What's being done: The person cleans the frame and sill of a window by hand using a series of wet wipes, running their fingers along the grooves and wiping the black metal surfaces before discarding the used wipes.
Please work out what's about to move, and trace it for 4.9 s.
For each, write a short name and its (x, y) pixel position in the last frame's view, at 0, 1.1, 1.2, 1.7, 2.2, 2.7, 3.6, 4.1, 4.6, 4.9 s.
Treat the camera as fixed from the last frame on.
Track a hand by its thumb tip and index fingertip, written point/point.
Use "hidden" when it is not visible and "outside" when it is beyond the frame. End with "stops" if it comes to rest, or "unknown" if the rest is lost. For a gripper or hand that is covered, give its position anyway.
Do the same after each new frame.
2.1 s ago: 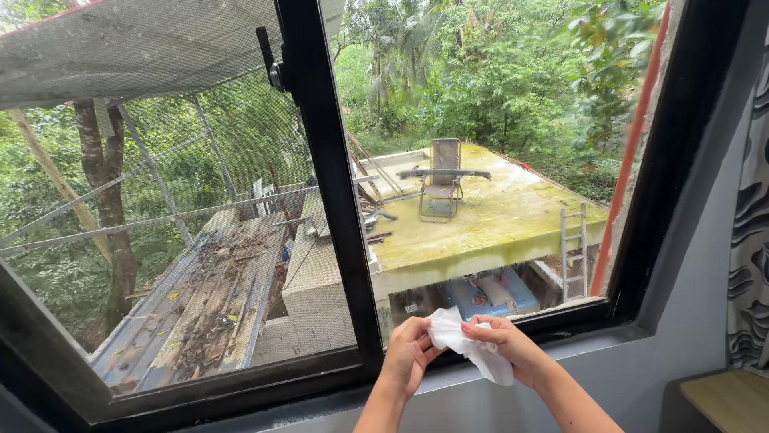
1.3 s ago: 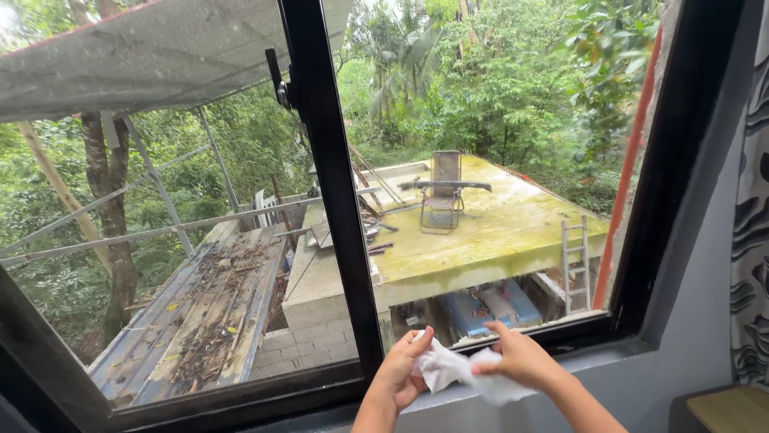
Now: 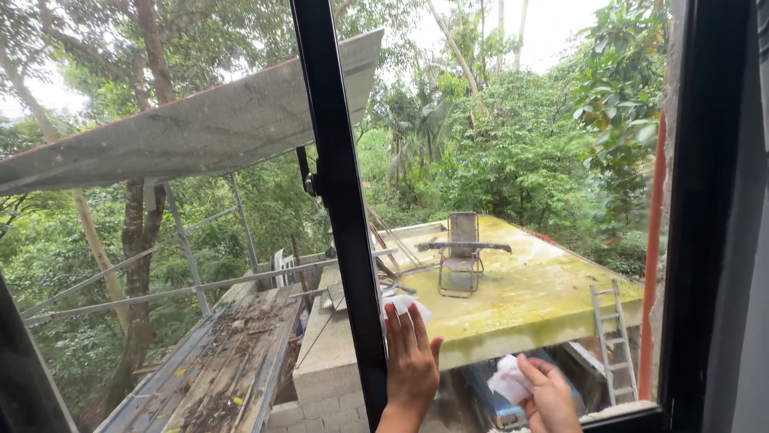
white wet wipe: (405, 313) (413, 298) (411, 297) (400, 199) (390, 220) (375, 188) (517, 167) (612, 173) (520, 212) (436, 234)
white wet wipe: (509, 379) (460, 305) (460, 315) (456, 213) (446, 218) (439, 176) (591, 159) (672, 173) (597, 210) (501, 217)
left hand: (440, 336)/(409, 305) (415, 331)/(414, 297) (418, 333)/(414, 293) (423, 241)/(406, 195) (414, 251)/(397, 210) (413, 211)/(382, 171) (548, 204)/(528, 156) (624, 216)/(628, 170) (542, 257)/(537, 208) (467, 275)/(452, 227)
right hand: (523, 354)/(524, 355) (465, 323)/(471, 305) (473, 337)/(454, 297) (437, 245)/(441, 199) (425, 261)/(424, 219) (425, 227)/(418, 179) (555, 202)/(572, 153) (633, 212)/(653, 167) (550, 249)/(577, 201) (472, 266)/(481, 217)

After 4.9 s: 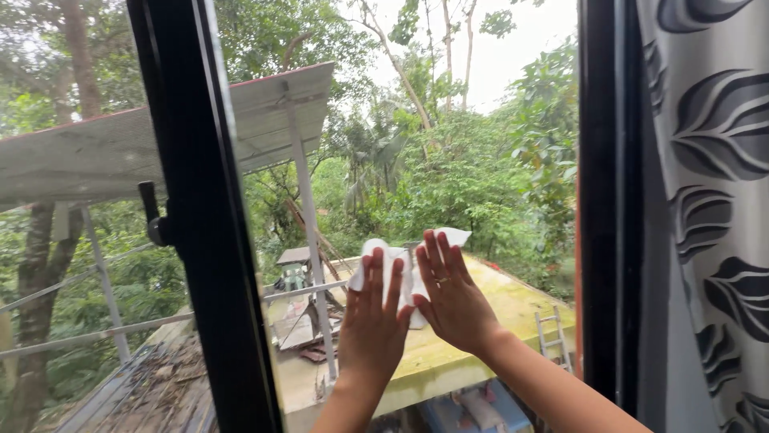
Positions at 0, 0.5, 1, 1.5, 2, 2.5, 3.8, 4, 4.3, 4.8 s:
white wet wipe: (381, 266) (309, 313) (294, 320) (288, 326) (440, 296) (499, 328) (542, 187) (553, 221) (564, 331) (567, 219)
white wet wipe: (442, 249) (407, 278) (469, 297) (559, 292) (552, 293) (542, 331) (589, 198) (587, 255) (584, 367) (569, 340)
left hand: (411, 306)/(395, 260) (348, 326)/(302, 295) (337, 334)/(293, 304) (333, 339)/(288, 314) (470, 322)/(442, 284) (511, 370)/(511, 325) (538, 232)/(553, 188) (549, 267)/(566, 225) (545, 362)/(562, 326) (560, 254)/(575, 215)
right hand: (415, 297)/(423, 249) (391, 317)/(386, 270) (448, 332)/(453, 286) (528, 318)/(553, 276) (519, 318)/(546, 277) (513, 371)/(529, 322) (556, 230)/(580, 188) (553, 279)/(581, 246) (537, 388)/(569, 363) (547, 346)/(584, 317)

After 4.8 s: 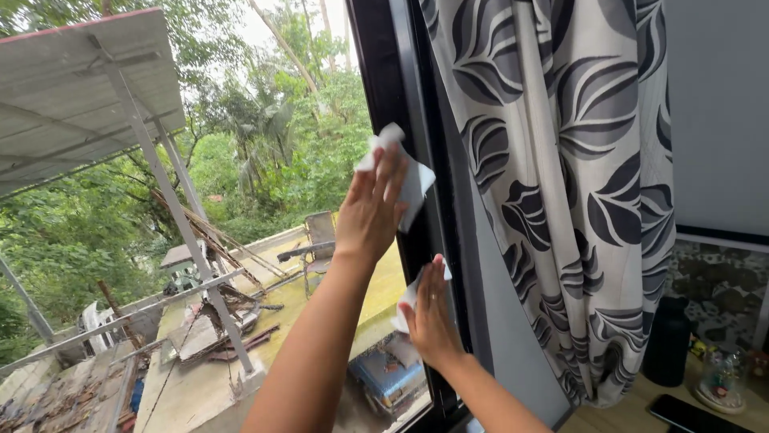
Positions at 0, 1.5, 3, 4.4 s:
white wet wipe: (398, 168) (406, 409) (407, 413) outside
white wet wipe: (421, 291) (441, 400) (442, 408) (458, 405)
left hand: (399, 207)/(403, 163) outside/(418, 415) outside/(412, 422) outside
right hand: (403, 303)/(431, 264) (432, 430)/(438, 392) (439, 432)/(442, 394) (440, 432)/(455, 389)

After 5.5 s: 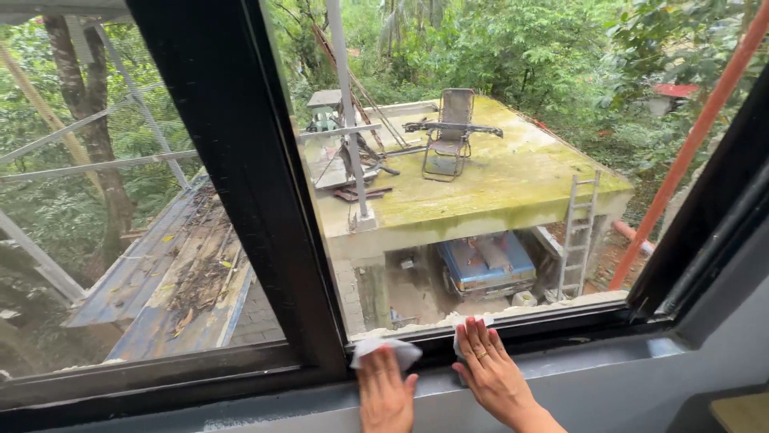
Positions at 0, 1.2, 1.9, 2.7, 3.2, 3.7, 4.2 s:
white wet wipe: (386, 354) (389, 207) (395, 366) (487, 360) (514, 358) (587, 328) (656, 299)
white wet wipe: (471, 334) (443, 178) (444, 355) (540, 354) (560, 347) (614, 334) hidden
left hand: (419, 373)/(390, 344) (402, 250)/(401, 207) (392, 389)/(398, 367) (478, 364)/(491, 345) (505, 354)/(512, 336) (599, 346)/(600, 341) (646, 325)/(661, 309)
right hand: (458, 363)/(464, 323) (428, 214)/(428, 172) (448, 380)/(421, 359) (551, 367)/(532, 353) (566, 344)/(563, 334) (622, 335)/(622, 325) (646, 322)/(630, 318)

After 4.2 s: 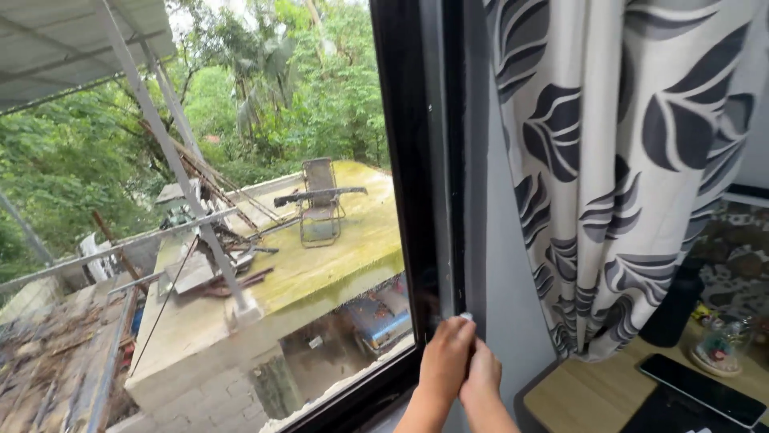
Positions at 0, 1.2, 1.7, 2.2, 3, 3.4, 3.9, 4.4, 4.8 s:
white wet wipe: (465, 319) (456, 201) (437, 187) (424, 223) (427, 142) (425, 138) (415, 82) (412, 97) (429, 224)
black-framed sliding window pane: (207, 186) (207, 186) (170, 142) (120, 134) (159, 117) stops
left hand: (465, 346)/(471, 327) (453, 222)/(455, 203) (428, 208)/(435, 199) (412, 232)/(417, 217) (437, 152)/(433, 134) (425, 149)/(423, 134) (418, 90)/(417, 69) (414, 97)/(415, 83) (432, 217)/(436, 209)
right hand: (476, 338)/(466, 338) (492, 364)/(480, 360) (478, 351)/(465, 350) (433, 254)/(430, 235) (465, 175)/(452, 138) (451, 180)/(451, 148) (448, 182)/(449, 148) (450, 187)/(450, 153) (455, 186)/(452, 153)

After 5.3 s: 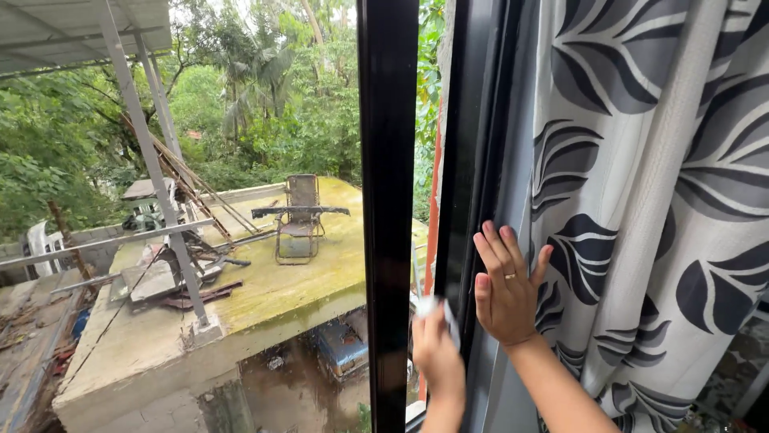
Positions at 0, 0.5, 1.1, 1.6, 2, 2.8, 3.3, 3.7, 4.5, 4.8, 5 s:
white wet wipe: (436, 313) (453, 227) (437, 324) (429, 401) (437, 364) (411, 406) outside outside outside outside (428, 396)
black-framed sliding window pane: (186, 198) (186, 198) (186, 198) (186, 198) (186, 198) (198, 268) (126, 297) (52, 350) outside outside outside
left hand: (440, 324)/(442, 305) (455, 246)/(459, 233) (438, 333)/(443, 324) (428, 402)/(432, 401) (441, 371)/(443, 363) (418, 429)/(412, 411) outside outside outside outside (430, 422)/(435, 418)
right hand: (483, 271)/(482, 233) (485, 272)/(480, 236) (483, 271)/(477, 235) (482, 268)/(477, 232) (485, 268)/(481, 232) (483, 261)/(478, 228) (480, 258)/(475, 226) (481, 258)/(476, 227) (479, 260)/(478, 229) (415, 406)/(408, 379) outside/(426, 412)

